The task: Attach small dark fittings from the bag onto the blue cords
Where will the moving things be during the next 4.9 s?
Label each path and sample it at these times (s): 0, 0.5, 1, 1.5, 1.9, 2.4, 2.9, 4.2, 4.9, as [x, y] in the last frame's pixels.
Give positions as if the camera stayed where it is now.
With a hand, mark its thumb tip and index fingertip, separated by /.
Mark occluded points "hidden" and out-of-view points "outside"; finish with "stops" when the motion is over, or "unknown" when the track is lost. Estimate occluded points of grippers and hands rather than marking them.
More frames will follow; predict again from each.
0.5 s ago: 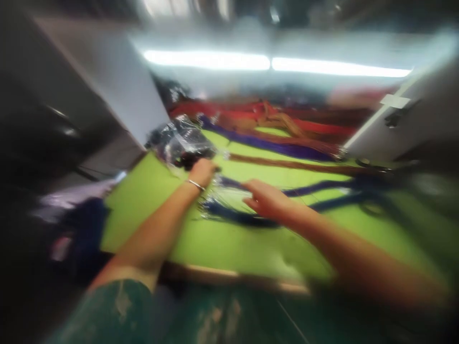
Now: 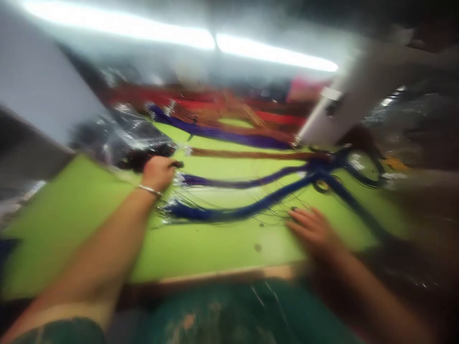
small black connector: [177, 164] [163, 152] [170, 178] [213, 200] [210, 199] [162, 181] [179, 182] [195, 189] [195, 191]
left hand: [175, 167]/[177, 163] [165, 161]/[169, 149] [171, 183]/[174, 173] [213, 202]/[217, 194] [209, 201]/[212, 194] [159, 179]/[161, 168] [179, 181]/[182, 172] [195, 192]/[197, 183] [196, 193]/[197, 186]
right hand: [297, 230]/[286, 226] [239, 194]/[233, 192] [253, 247]/[242, 240] [309, 192]/[301, 191] unknown

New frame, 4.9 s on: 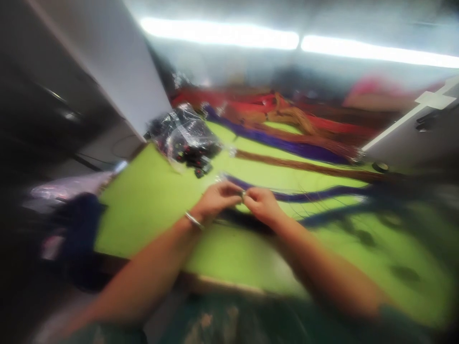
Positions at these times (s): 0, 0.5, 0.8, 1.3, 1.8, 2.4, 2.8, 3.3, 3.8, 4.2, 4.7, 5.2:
small black connector: [241, 195] [222, 200] [227, 196] [235, 191] [237, 191] stops
left hand: [242, 198]/[242, 190] [224, 209]/[228, 204] [230, 228]/[237, 222] [236, 191]/[240, 184] [235, 191]/[240, 184] [236, 192]/[240, 185] [236, 193]/[240, 185] [236, 194]/[240, 186] [238, 195]/[240, 188] [237, 193]/[240, 186] [237, 191]/[240, 185] [236, 189]/[239, 183]
right hand: [246, 199]/[248, 207] [240, 195]/[238, 195] [232, 188]/[231, 190] [253, 189]/[253, 196] [246, 191]/[247, 198] [245, 194]/[247, 201] [244, 195]/[247, 201] [246, 196]/[249, 203] [246, 196]/[248, 203] [245, 193]/[245, 199] [248, 193]/[247, 197] [248, 191]/[248, 195]

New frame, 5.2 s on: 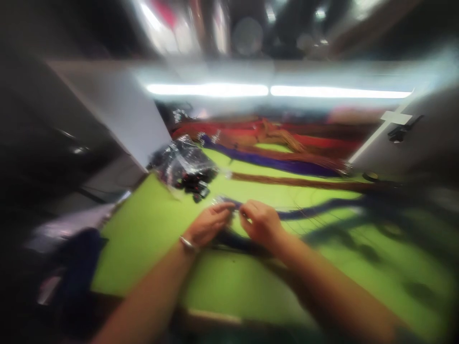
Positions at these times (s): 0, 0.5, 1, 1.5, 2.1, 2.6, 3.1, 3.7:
right hand: [243, 212]/[244, 216] [246, 211]/[246, 218] [244, 213]/[244, 218] [240, 215]/[239, 217] [241, 211]/[241, 216] [245, 177]/[246, 176] [246, 183]/[247, 185] [247, 205]/[246, 210]

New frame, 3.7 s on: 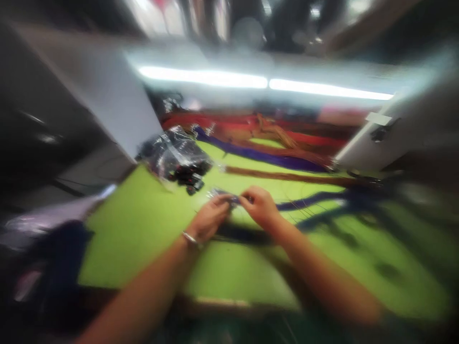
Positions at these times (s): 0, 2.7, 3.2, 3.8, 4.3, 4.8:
small black connector: hidden hidden [196, 177] [223, 191] [290, 208] [305, 221]
left hand: [232, 203]/[233, 197] [267, 260]/[266, 227] [203, 186]/[207, 183] [228, 194]/[227, 185] [292, 210]/[293, 205] [309, 221]/[309, 215]
right hand: [242, 198]/[241, 203] [225, 210]/[225, 214] [223, 213]/[221, 212] [244, 196]/[242, 193] [304, 214]/[299, 215] [316, 234]/[307, 226]

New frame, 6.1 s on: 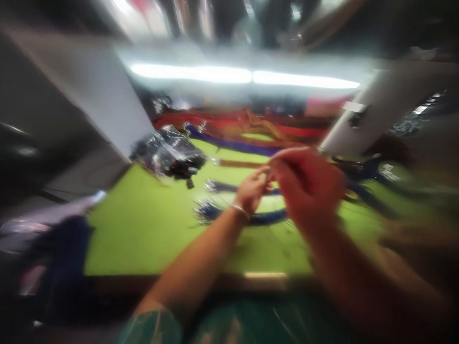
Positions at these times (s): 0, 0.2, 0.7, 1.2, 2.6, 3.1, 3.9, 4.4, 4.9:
small black connector: [228, 163] [218, 157] [238, 173] [281, 193] [281, 196] [285, 196] [261, 185] [233, 183] [236, 187]
left hand: [256, 171]/[257, 164] [219, 161]/[218, 154] [239, 180]/[239, 168] [283, 192]/[284, 187] [282, 197]/[282, 191] [288, 200]/[284, 193] [264, 189]/[261, 181] [236, 184]/[233, 178] [238, 189]/[237, 184]
right hand: [266, 170]/[257, 169] [237, 192]/[239, 197] [258, 177]/[256, 180] [293, 201]/[292, 207] [290, 201]/[296, 209] [290, 202]/[292, 209] [274, 189]/[276, 194] [241, 185]/[244, 189] [243, 191]/[245, 195]

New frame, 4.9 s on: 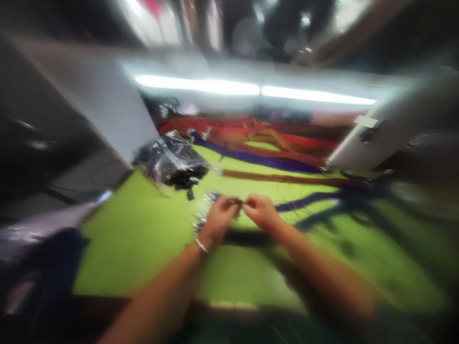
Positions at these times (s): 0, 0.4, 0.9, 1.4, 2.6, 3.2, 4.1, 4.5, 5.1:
small black connector: [238, 203] [217, 213] [226, 234] [228, 200] [233, 199] [233, 200] [228, 199] [233, 200] [234, 201]
left hand: [240, 206]/[239, 199] [216, 222]/[222, 211] [221, 240]/[232, 236] [229, 200]/[228, 195] [233, 201]/[231, 196] [233, 202]/[233, 198] [230, 198]/[229, 194] [233, 203]/[231, 195] [233, 203]/[232, 196]
right hand: [246, 207]/[247, 212] [237, 200]/[235, 201] [227, 199]/[226, 202] [240, 196]/[241, 200] [239, 202]/[237, 205] [238, 205]/[237, 208] [231, 177]/[231, 180] [245, 199]/[244, 202] [246, 198]/[247, 204]

